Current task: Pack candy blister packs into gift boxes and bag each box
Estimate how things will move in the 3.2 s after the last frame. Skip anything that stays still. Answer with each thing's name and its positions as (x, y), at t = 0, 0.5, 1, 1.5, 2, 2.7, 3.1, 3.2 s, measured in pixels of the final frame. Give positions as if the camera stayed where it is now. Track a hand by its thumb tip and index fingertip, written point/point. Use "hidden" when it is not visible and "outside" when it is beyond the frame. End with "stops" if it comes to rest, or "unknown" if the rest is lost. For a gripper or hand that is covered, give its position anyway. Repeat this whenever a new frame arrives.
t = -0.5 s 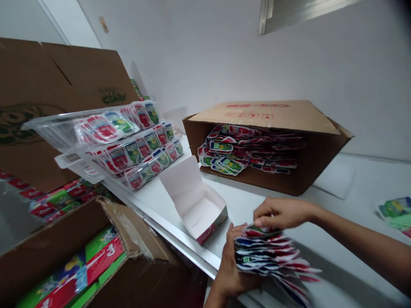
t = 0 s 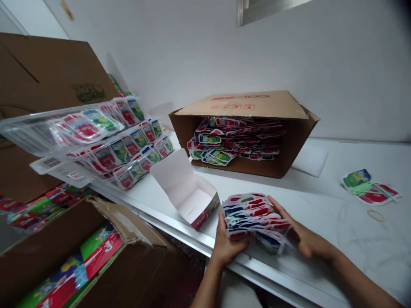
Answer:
stack of red and green candy packs: (253, 218) (258, 223) (257, 214) (256, 213) (257, 213) (201, 180) (188, 190) (188, 194)
left hand: (253, 240)/(229, 205) (259, 254)/(241, 208) (258, 242)/(241, 210) (259, 249)/(239, 204) (260, 251)/(231, 196) (205, 185)/(200, 182) unknown
right hand: (303, 253)/(267, 201) (269, 248)/(263, 204) (265, 236)/(257, 212) (265, 240)/(255, 206) (266, 244)/(254, 202) (204, 183)/(203, 176) (190, 194)/(195, 181) (193, 197)/(197, 181)

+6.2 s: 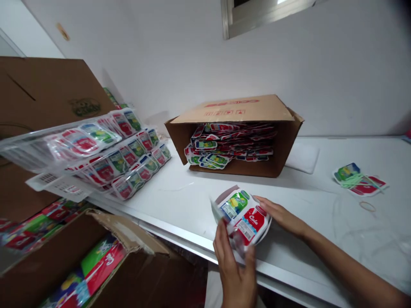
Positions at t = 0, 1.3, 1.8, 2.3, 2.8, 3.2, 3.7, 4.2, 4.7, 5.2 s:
stack of red and green candy packs: (243, 218) (251, 217) (252, 227) (250, 226) (250, 230) (250, 226) (256, 221) (255, 219) (257, 217) (257, 216)
Cola and Sprite gift box: (241, 224) (254, 227) (258, 232) (257, 232) (258, 233) (257, 231) (258, 228) stops
left hand: (244, 250)/(225, 227) (234, 211)/(231, 203) (232, 215)/(230, 205) (235, 220)/(227, 208) (236, 220)/(224, 207) (236, 222)/(237, 207) (235, 218)/(240, 213) (236, 224)/(243, 216) (237, 223)/(243, 213) (237, 221)/(244, 214)
right hand: (260, 203)/(251, 196) (242, 234)/(232, 222) (229, 211)/(235, 221) (229, 217)/(234, 221) (233, 209)/(235, 208) (240, 218)/(236, 215) (267, 207)/(272, 207) (277, 208)/(271, 208) (283, 213)/(279, 214) (275, 204)/(258, 195)

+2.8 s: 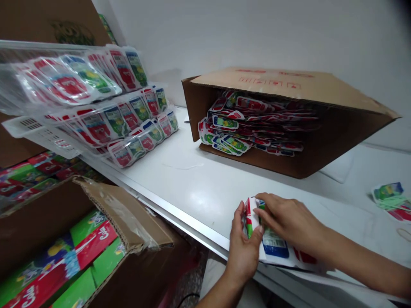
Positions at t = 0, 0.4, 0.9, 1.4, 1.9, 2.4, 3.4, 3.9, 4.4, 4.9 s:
stack of red and green candy packs: (279, 240) (280, 234) (286, 229) (288, 228) (290, 226) (292, 226) (299, 236) (287, 230) (297, 233) hidden
Cola and Sprite gift box: (283, 240) (284, 239) (286, 235) (288, 233) (292, 233) (293, 231) (300, 238) (289, 237) (298, 238) (287, 234)
left hand: (263, 224)/(243, 202) (261, 226)/(265, 207) (261, 221)/(268, 216) (265, 230)/(276, 223) (263, 227)/(274, 219) (263, 224)/(275, 219) (321, 206)/(301, 202) (274, 193)/(272, 191) (261, 250)/(276, 217) (269, 214)/(255, 196)
right hand: (259, 210)/(259, 206) (268, 222)/(258, 214) (306, 217)/(303, 214) (319, 222)/(305, 217) (330, 230)/(315, 226) (323, 219)/(291, 198) (319, 219)/(300, 206) (308, 224)/(299, 216) unknown

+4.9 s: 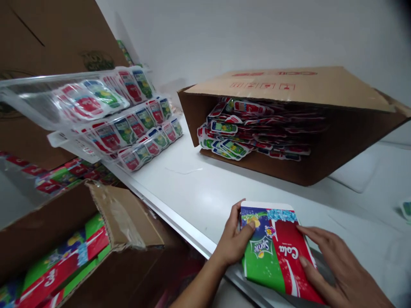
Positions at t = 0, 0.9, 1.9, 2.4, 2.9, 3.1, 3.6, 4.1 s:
left hand: (256, 225)/(246, 205) (254, 222)/(249, 211) (255, 221)/(250, 210) (256, 210)/(257, 209) (256, 207)/(260, 208) (257, 207)/(260, 205) (257, 210)/(255, 201) (250, 212)/(244, 202)
right hand: (303, 260)/(296, 229) (263, 229)/(256, 207) (260, 217)/(255, 211) (283, 220)/(274, 212) (278, 212)/(274, 207) (281, 210)/(276, 204) (254, 264)/(255, 231) (289, 227)/(296, 210)

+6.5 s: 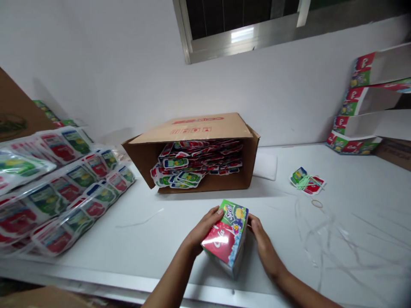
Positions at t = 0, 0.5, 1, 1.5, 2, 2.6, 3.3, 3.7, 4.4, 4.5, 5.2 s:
Cola and Sprite gift box: (227, 235) (236, 234) (237, 236) (237, 241) stops
clear plastic bag: hidden (267, 169) (311, 141) (232, 180) (229, 219) (230, 223) (232, 219) (223, 178) (230, 202) (228, 193) (231, 203)
left hand: (225, 211)/(228, 213) (240, 215)/(243, 217) (237, 213)/(236, 204) (203, 196)/(203, 193) (192, 225)/(196, 222) (223, 279)/(199, 231) (199, 215)/(207, 215) (205, 200)/(199, 184) (205, 227)/(209, 224) (204, 210)/(205, 216) (207, 243)/(209, 226)
right hand: (251, 221)/(242, 213) (262, 169)/(266, 168) (314, 144)/(306, 136) (256, 168)/(256, 176) (252, 194)/(250, 186) (256, 183)/(256, 192) (238, 215)/(249, 183) (244, 169)/(240, 168) (263, 230)/(254, 221) (258, 217)/(250, 204) (270, 239)/(263, 231)

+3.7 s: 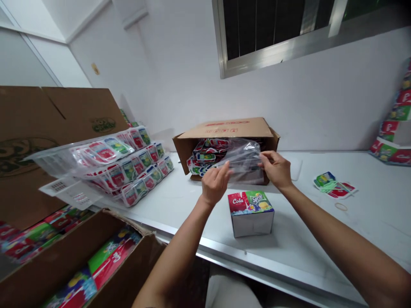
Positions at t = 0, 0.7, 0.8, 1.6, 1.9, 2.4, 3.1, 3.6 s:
clear plastic bag: (244, 161) (248, 181) (247, 175) (249, 182) (246, 191) (246, 188) (245, 185) (247, 188)
left hand: (230, 172)/(227, 163) (228, 195)/(230, 194) (228, 185)/(228, 189) (228, 206)/(231, 196) (243, 231)/(230, 200) (241, 219)/(233, 198) (240, 216)/(234, 198) (242, 215)/(230, 195)
right hand: (261, 157)/(259, 157) (273, 205)/(266, 196) (270, 195)/(265, 185) (278, 212)/(271, 201) (279, 220)/(273, 207) (276, 207)/(273, 183) (264, 191)/(266, 185) (274, 205)/(269, 197)

